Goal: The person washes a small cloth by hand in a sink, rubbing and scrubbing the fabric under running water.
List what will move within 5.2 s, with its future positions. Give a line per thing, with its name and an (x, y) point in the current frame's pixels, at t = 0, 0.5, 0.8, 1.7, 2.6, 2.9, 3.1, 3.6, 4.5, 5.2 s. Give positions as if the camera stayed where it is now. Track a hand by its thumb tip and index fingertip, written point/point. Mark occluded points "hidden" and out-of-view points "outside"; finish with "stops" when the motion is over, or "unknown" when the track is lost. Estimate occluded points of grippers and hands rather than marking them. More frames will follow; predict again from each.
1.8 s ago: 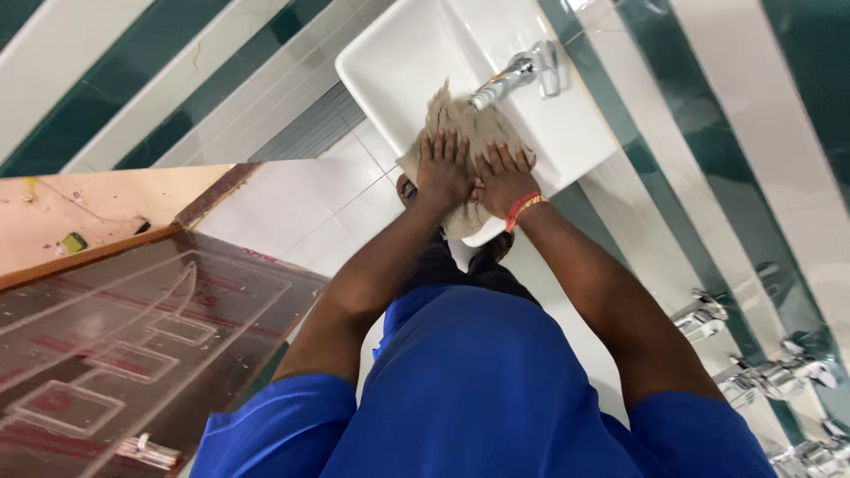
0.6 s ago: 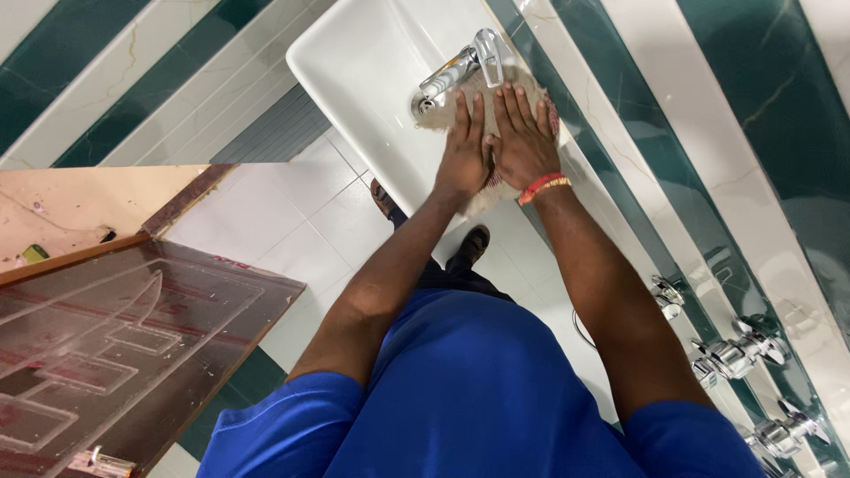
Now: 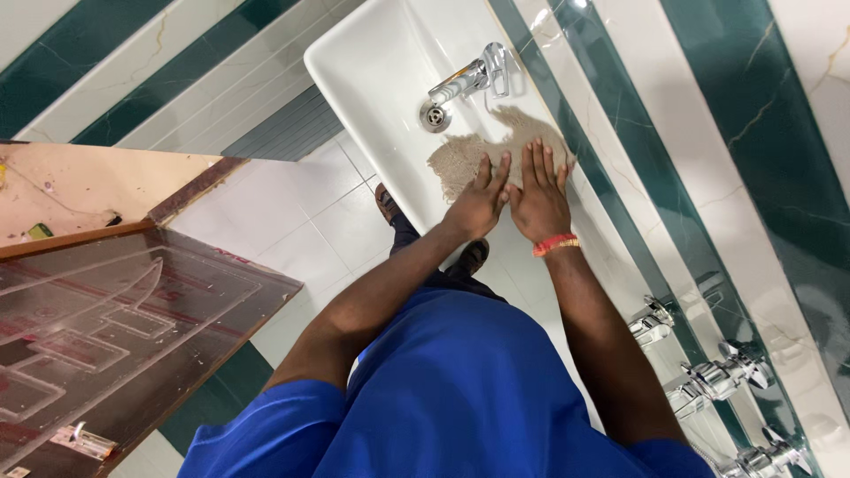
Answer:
frayed beige cloth: (502, 151) (494, 128) (497, 141) (504, 136) (521, 150) (528, 160) (520, 160) (509, 156) (455, 135) (451, 98)
left hand: (508, 191)/(503, 151) (493, 148)/(484, 107) (496, 172)/(488, 130) (503, 185)/(503, 135) (520, 212)/(515, 152) (506, 223)/(505, 157) (489, 216)/(495, 162) (487, 177)/(480, 141) (457, 200)/(464, 181) (441, 123)/(434, 101)
right hand: (509, 185)/(529, 145) (490, 142)/(506, 101) (497, 165)/(515, 118) (508, 176)/(528, 125) (519, 199)/(540, 147) (541, 195)/(538, 160) (548, 191)/(539, 162) (506, 130)/(497, 135) (537, 171)/(512, 163) (431, 165)/(447, 119)

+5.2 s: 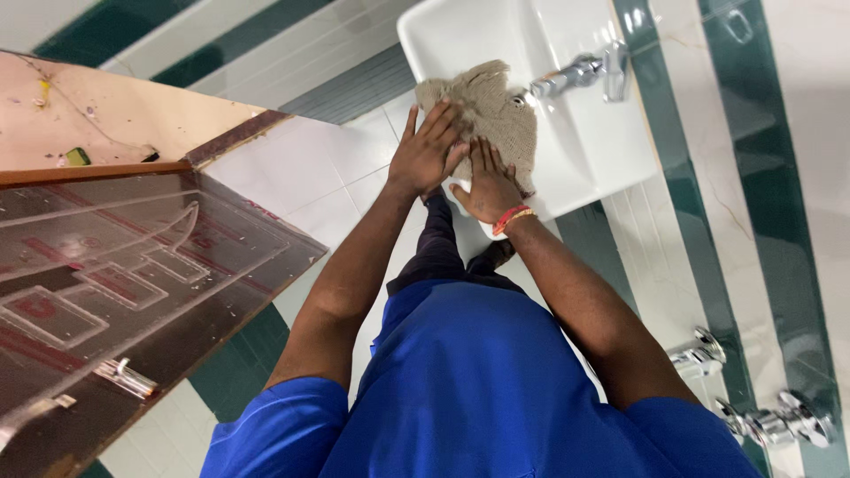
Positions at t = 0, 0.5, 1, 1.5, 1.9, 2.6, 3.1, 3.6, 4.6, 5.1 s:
frayed beige cloth: (482, 119) (479, 112) (481, 164) (474, 127) (470, 71) (477, 145) (489, 127) (475, 70) (450, 158) (430, 108)
left hand: (466, 149)/(463, 121) (461, 133)/(461, 111) (440, 201)/(460, 166) (452, 165)/(472, 137) (427, 91)/(463, 70) (479, 202)/(485, 174) (487, 175)/(484, 148) (493, 118)/(502, 77) (451, 202)/(439, 163) (436, 150)/(407, 99)
right hand: (450, 189)/(475, 139) (450, 195)/(471, 135) (481, 250)/(481, 202) (459, 182)/(479, 146) (440, 126)/(463, 85) (470, 221)/(483, 184) (494, 177)/(501, 149) (494, 124)/(511, 81) (459, 219)/(470, 183) (418, 175)/(437, 122)

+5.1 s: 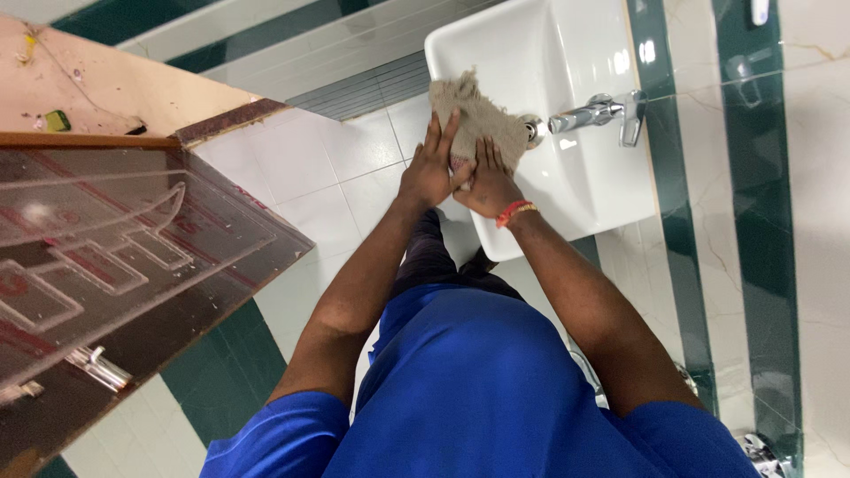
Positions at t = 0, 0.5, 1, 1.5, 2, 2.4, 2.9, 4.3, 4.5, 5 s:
frayed beige cloth: (474, 125) (482, 100) (494, 177) (490, 140) (489, 89) (496, 156) (497, 177) (457, 218) (447, 186) (455, 99)
left hand: (476, 167)/(454, 113) (482, 140)/(455, 80) (490, 213)/(471, 163) (478, 175)/(471, 135) (482, 116)/(476, 81) (490, 199)/(480, 154) (493, 217)/(484, 183) (447, 251)/(439, 216) (439, 216)/(435, 184) (442, 123)/(440, 81)
right hand: (452, 189)/(476, 139) (460, 171)/(484, 120) (490, 250)/(500, 204) (486, 192)/(491, 167) (483, 145)/(490, 113) (493, 217)/(507, 190) (506, 215)/(508, 189) (442, 275)/(453, 232) (420, 250)/(444, 206) (425, 147)/(435, 110)

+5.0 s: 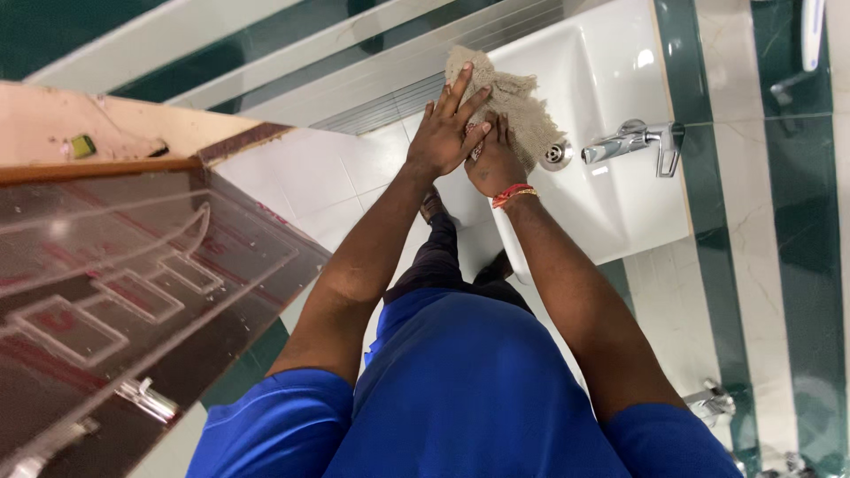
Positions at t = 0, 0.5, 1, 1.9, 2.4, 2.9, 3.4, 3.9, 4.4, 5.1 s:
frayed beige cloth: (499, 106) (496, 155) (505, 177) (508, 172) (515, 245) (528, 229) (523, 131) (528, 111) (500, 196) (451, 128)
left hand: (490, 128)/(486, 89) (467, 203)/(487, 155) (478, 203)/(501, 192) (468, 175)/(503, 167) (487, 270)/(516, 251) (482, 283)/(522, 235) (522, 163)/(541, 122) (508, 160)/(535, 118) (494, 246)/(495, 209) (417, 149)/(446, 128)
right hand: (468, 153)/(477, 118) (485, 223)/(499, 177) (480, 231)/(510, 197) (477, 217)/(505, 183) (508, 297)/(520, 270) (496, 301)/(521, 247) (513, 174)/(538, 139) (504, 163)/(538, 125) (492, 252)/(504, 223) (429, 183)/(454, 141)

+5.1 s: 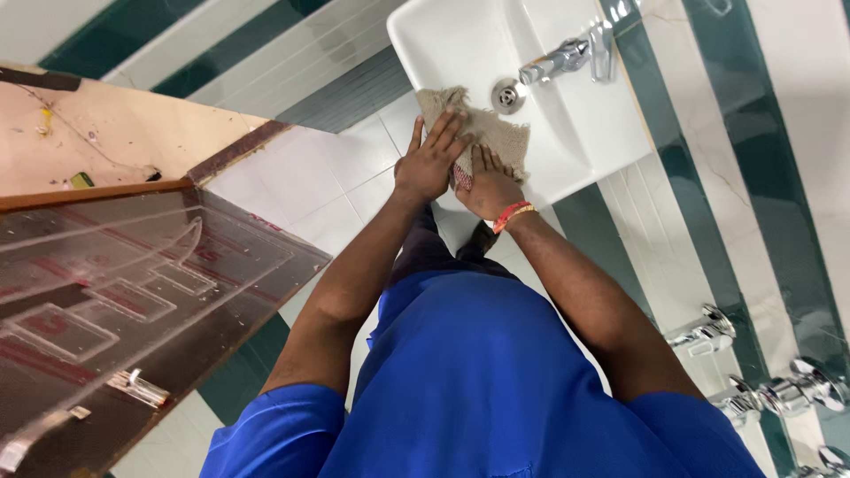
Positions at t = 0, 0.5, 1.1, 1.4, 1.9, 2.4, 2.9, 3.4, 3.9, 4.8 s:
frayed beige cloth: (475, 134) (477, 91) (490, 163) (505, 165) (482, 106) (471, 99) (471, 185) (427, 155) (420, 68) (474, 181)
left hand: (444, 161)/(471, 135) (432, 107)/(462, 87) (477, 220)/(489, 185) (497, 204)/(497, 175) (486, 135)/(481, 98) (485, 138)/(478, 95) (470, 222)/(464, 194) (422, 182)/(418, 147) (398, 88)/(407, 53) (459, 219)/(462, 188)
right hand: (460, 191)/(479, 146) (444, 135)/(470, 92) (482, 239)/(500, 195) (518, 204)/(525, 182) (493, 143)/(499, 107) (489, 138)/(495, 97) (477, 227)/(488, 197) (408, 213)/(427, 158) (381, 117)/(416, 73) (456, 234)/(475, 192)

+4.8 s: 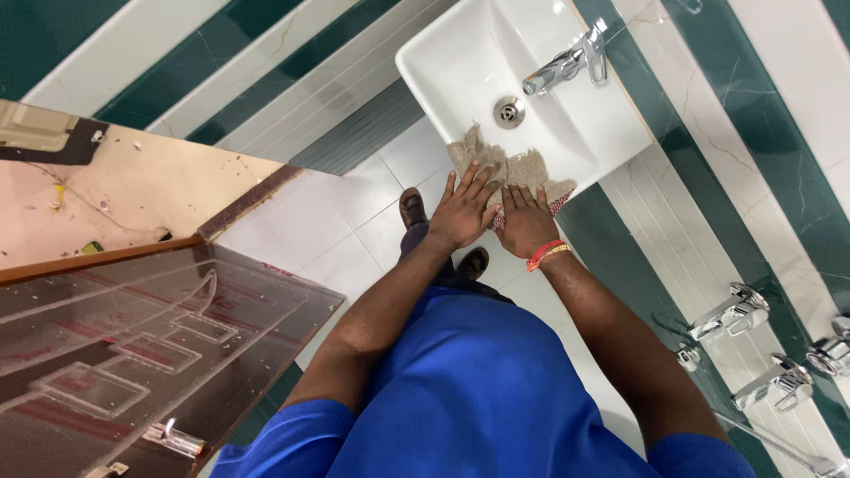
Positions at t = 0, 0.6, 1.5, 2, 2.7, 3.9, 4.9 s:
frayed beige cloth: (507, 173) (506, 120) (514, 129) (643, 68) (601, 70) (592, 88) (459, 188)
left hand: (498, 206)/(497, 180) (494, 129)/(502, 103) (503, 145)/(503, 144) (580, 89)/(621, 72) (585, 77)/(597, 44) (551, 130)/(578, 95) (452, 232)/(467, 218)
right hand: (493, 226)/(507, 186) (487, 143)/(497, 123) (516, 167)/(518, 161) (617, 117)/(632, 89) (591, 83)/(621, 56) (562, 137)/(580, 103) (464, 244)/(468, 222)

